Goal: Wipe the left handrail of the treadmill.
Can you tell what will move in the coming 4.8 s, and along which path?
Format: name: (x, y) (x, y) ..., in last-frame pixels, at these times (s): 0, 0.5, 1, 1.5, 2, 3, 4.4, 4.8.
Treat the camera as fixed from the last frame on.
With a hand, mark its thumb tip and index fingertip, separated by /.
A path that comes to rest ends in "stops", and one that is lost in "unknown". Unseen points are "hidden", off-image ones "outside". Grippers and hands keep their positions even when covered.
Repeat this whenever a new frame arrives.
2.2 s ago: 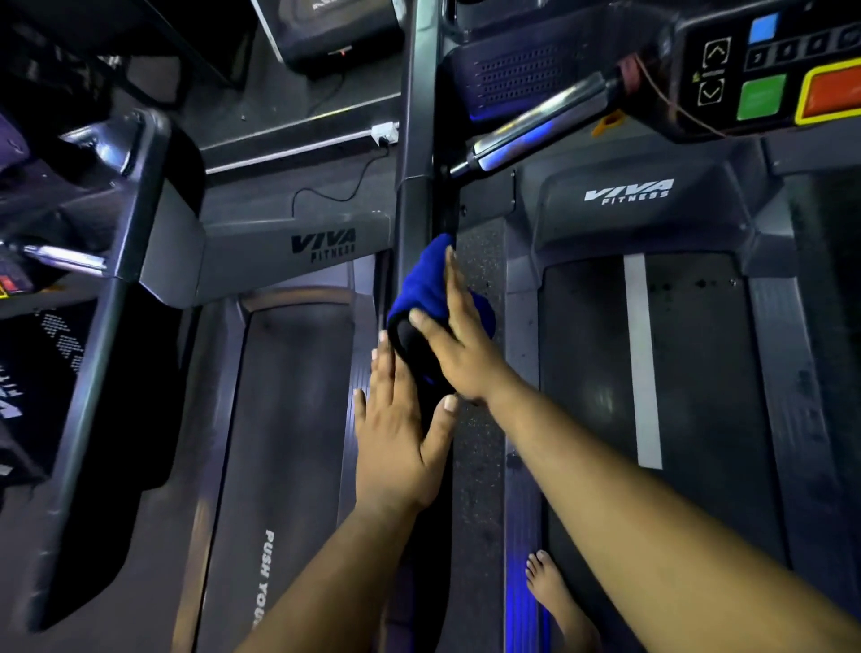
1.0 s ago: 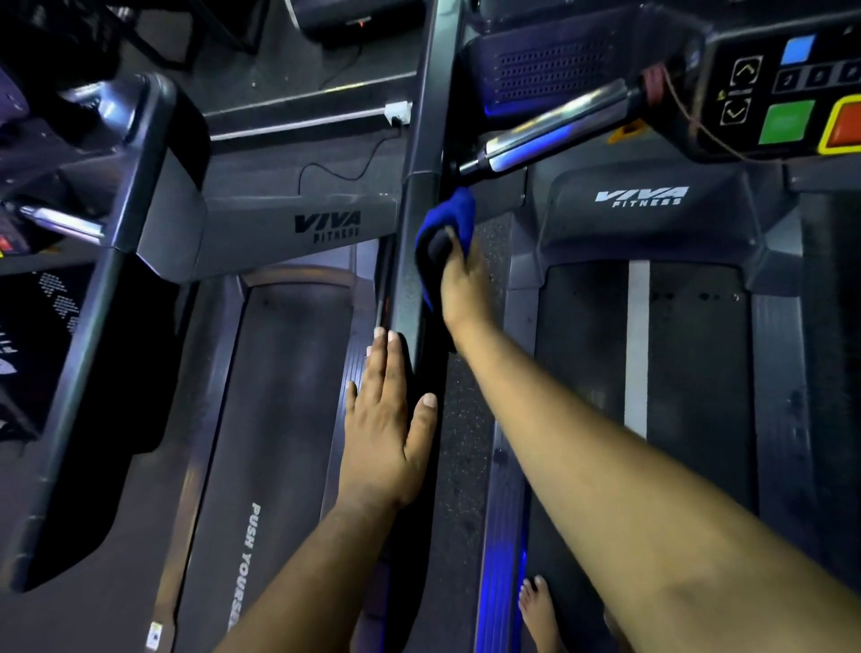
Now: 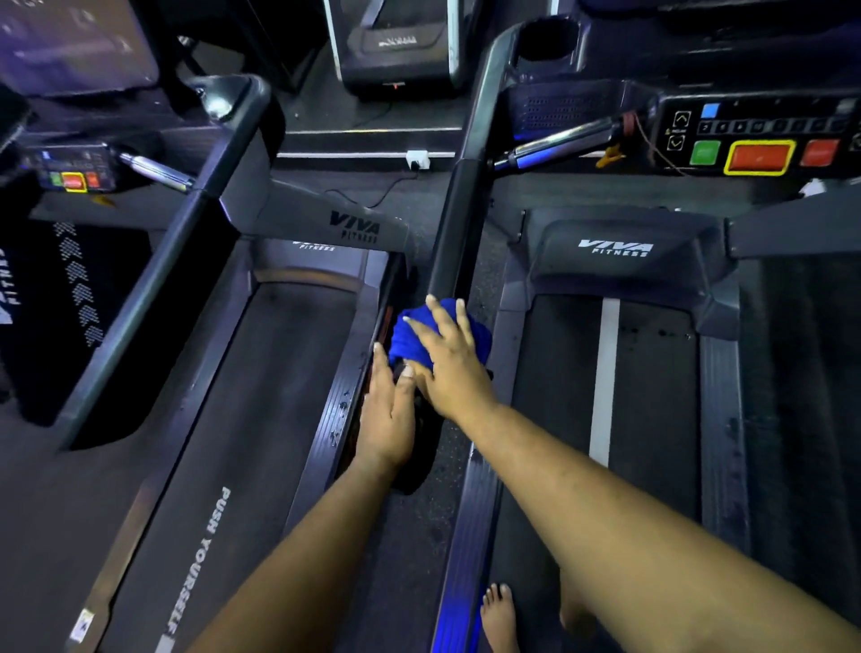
blue and black towel: (428, 339) (441, 497) (719, 586) outside outside outside outside outside
left hand: (407, 373)/(376, 351) (430, 536)/(408, 496) (668, 533)/(693, 537) outside outside outside outside outside
right hand: (408, 367)/(411, 319) (433, 515)/(456, 453) (780, 591)/(799, 538) outside outside outside outside outside

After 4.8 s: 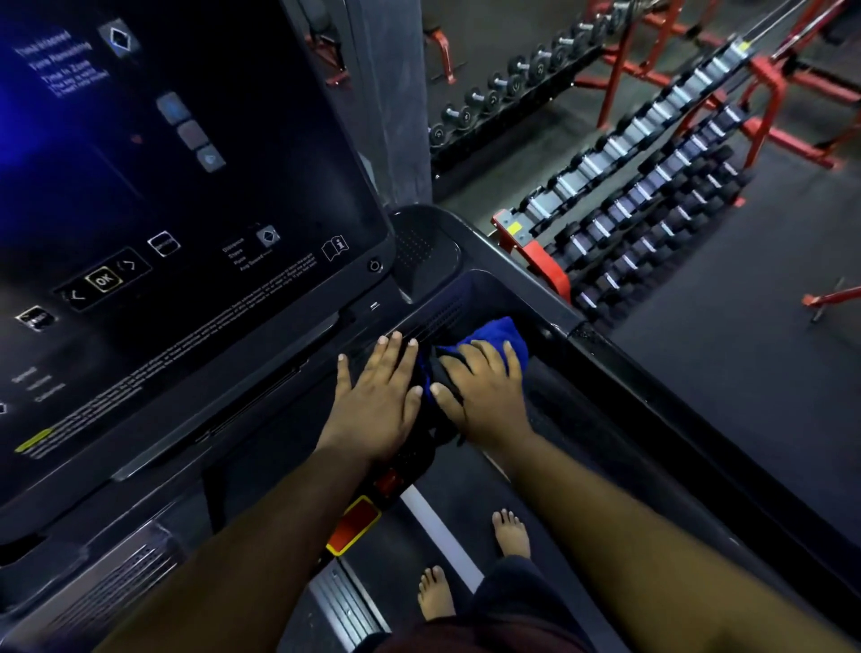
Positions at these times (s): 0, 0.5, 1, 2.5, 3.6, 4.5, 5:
blue and black towel: (482, 353) (466, 375) (470, 380) outside (673, 429) (604, 392) (596, 383)
left hand: (416, 383)/(409, 337) (414, 387)/(407, 339) (422, 395)/(405, 338) outside/(847, 577) (572, 413)/(574, 356) (522, 372)/(528, 326) (510, 372)/(526, 309)
right hand: (436, 381)/(450, 378) (434, 369)/(465, 366) (447, 408)/(443, 356) outside (684, 468)/(681, 412) (643, 459)/(608, 426) (601, 388)/(597, 331)

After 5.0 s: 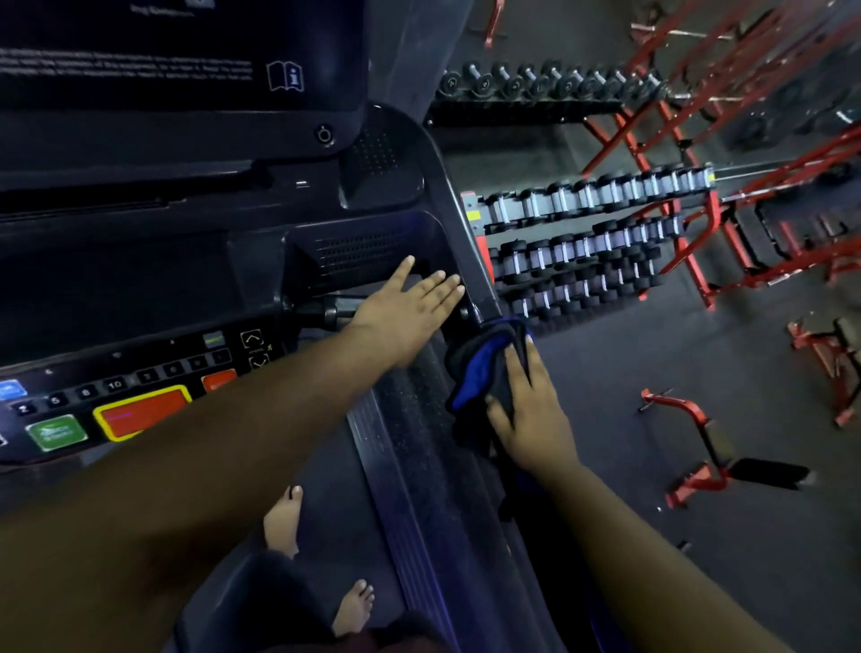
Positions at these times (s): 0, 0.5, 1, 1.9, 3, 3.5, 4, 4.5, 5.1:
blue and black towel: (484, 377) (481, 355) (483, 374) (505, 434) (549, 574) outside outside outside outside
left hand: (412, 331)/(459, 277) (423, 349)/(459, 259) (416, 347)/(466, 284) (441, 394)/(483, 337) (497, 536)/(533, 466) (540, 627)/(584, 558) outside outside outside
right hand: (486, 383)/(511, 330) (478, 402)/(474, 351) (466, 416)/(460, 379) (503, 482)/(496, 433) (554, 580)/(541, 527) outside/(570, 605) outside outside outside

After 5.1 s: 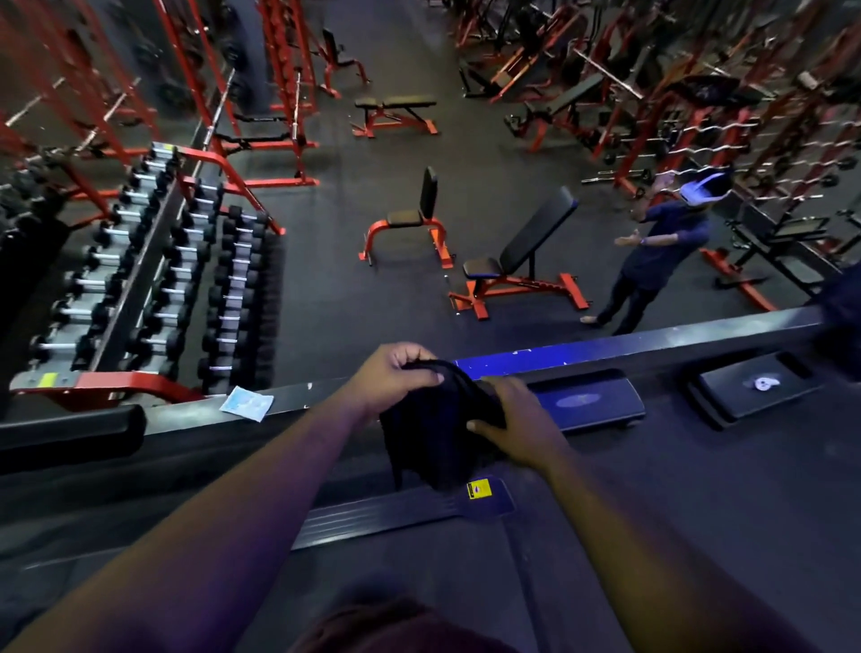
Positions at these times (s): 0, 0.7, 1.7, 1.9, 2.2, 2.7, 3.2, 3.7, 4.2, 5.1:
blue and black towel: (436, 423) (441, 326) (553, 425) (532, 438) (530, 449) (520, 414) (476, 395) (402, 387) (307, 356) (54, 429)
left hand: (441, 382)/(439, 373) (422, 292)/(420, 288) (541, 403)/(523, 400) (529, 428)/(520, 421) (536, 441)/(514, 427) (501, 415)/(499, 391) (451, 406)/(432, 406) (376, 386)/(372, 387) (311, 367)/(264, 395) (94, 412)/(69, 427)
right hand: (472, 427)/(481, 387) (498, 315)/(502, 314) (526, 388)/(529, 383) (522, 403)/(504, 379) (510, 420)/(504, 422) (511, 387)/(488, 385) (452, 351)/(452, 344) (380, 366)/(350, 372) (310, 334)/(279, 330) (58, 430)/(7, 430)

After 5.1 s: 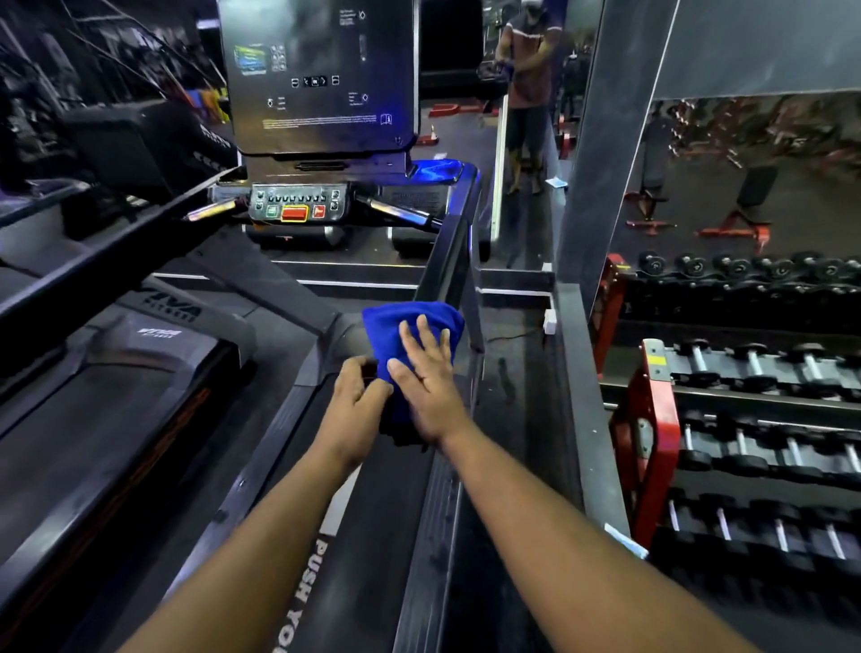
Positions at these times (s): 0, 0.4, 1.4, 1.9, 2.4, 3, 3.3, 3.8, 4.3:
blue and black towel: (408, 353) (432, 358) (421, 342) (440, 279) (450, 250) (461, 248) (461, 297) (430, 293) (407, 374)
left hand: (394, 380)/(389, 363) (407, 353)/(395, 327) (414, 346)/(390, 318) (447, 283)/(409, 273) (462, 270)/(427, 256) (463, 272)/(430, 258) (457, 266)/(425, 256) (427, 318)/(383, 297) (386, 354)/(337, 337)
right hand: (394, 355)/(413, 320) (412, 370)/(435, 333) (404, 338)/(416, 301) (427, 290)/(433, 258) (432, 247)/(444, 223) (458, 240)/(469, 231) (448, 301)/(463, 284) (419, 316)/(405, 298) (382, 405)/(371, 372)

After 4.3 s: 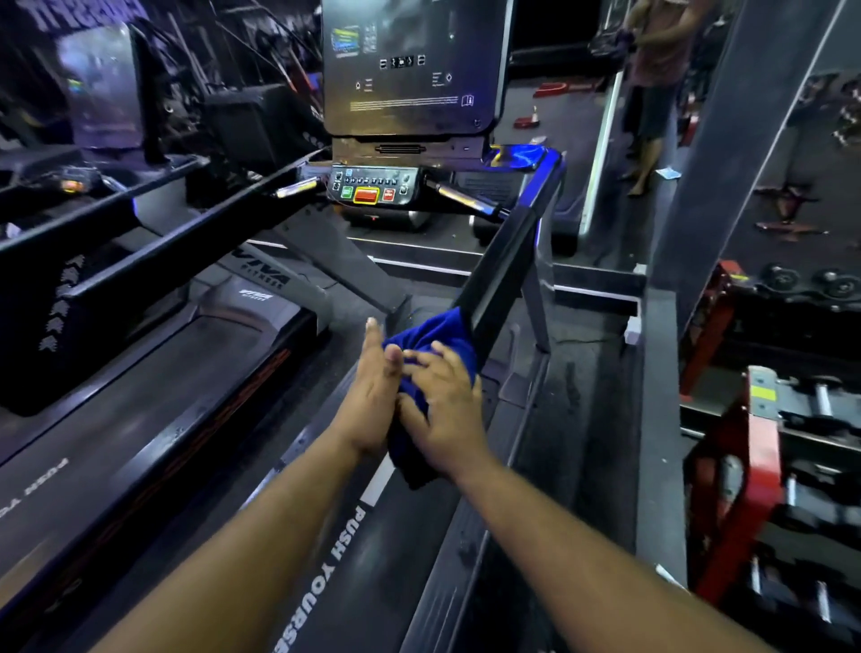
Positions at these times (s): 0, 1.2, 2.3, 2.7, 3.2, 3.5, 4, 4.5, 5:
blue and black towel: (430, 370) (510, 281) (519, 225) (519, 239) (506, 254) (462, 310) (269, 582) outside hidden
left hand: (400, 349)/(371, 323) (476, 338)/(440, 308) (510, 285)/(475, 260) (507, 282)/(474, 260) (481, 317)/(443, 290) (415, 358)/(386, 347) (220, 545)/(256, 520) outside unknown
right hand: (399, 398)/(396, 363) (499, 278)/(516, 263) (498, 238)/(506, 219) (510, 232)/(520, 220) (488, 246)/(491, 237) (446, 323)/(433, 315) (251, 559)/(233, 523) outside unknown

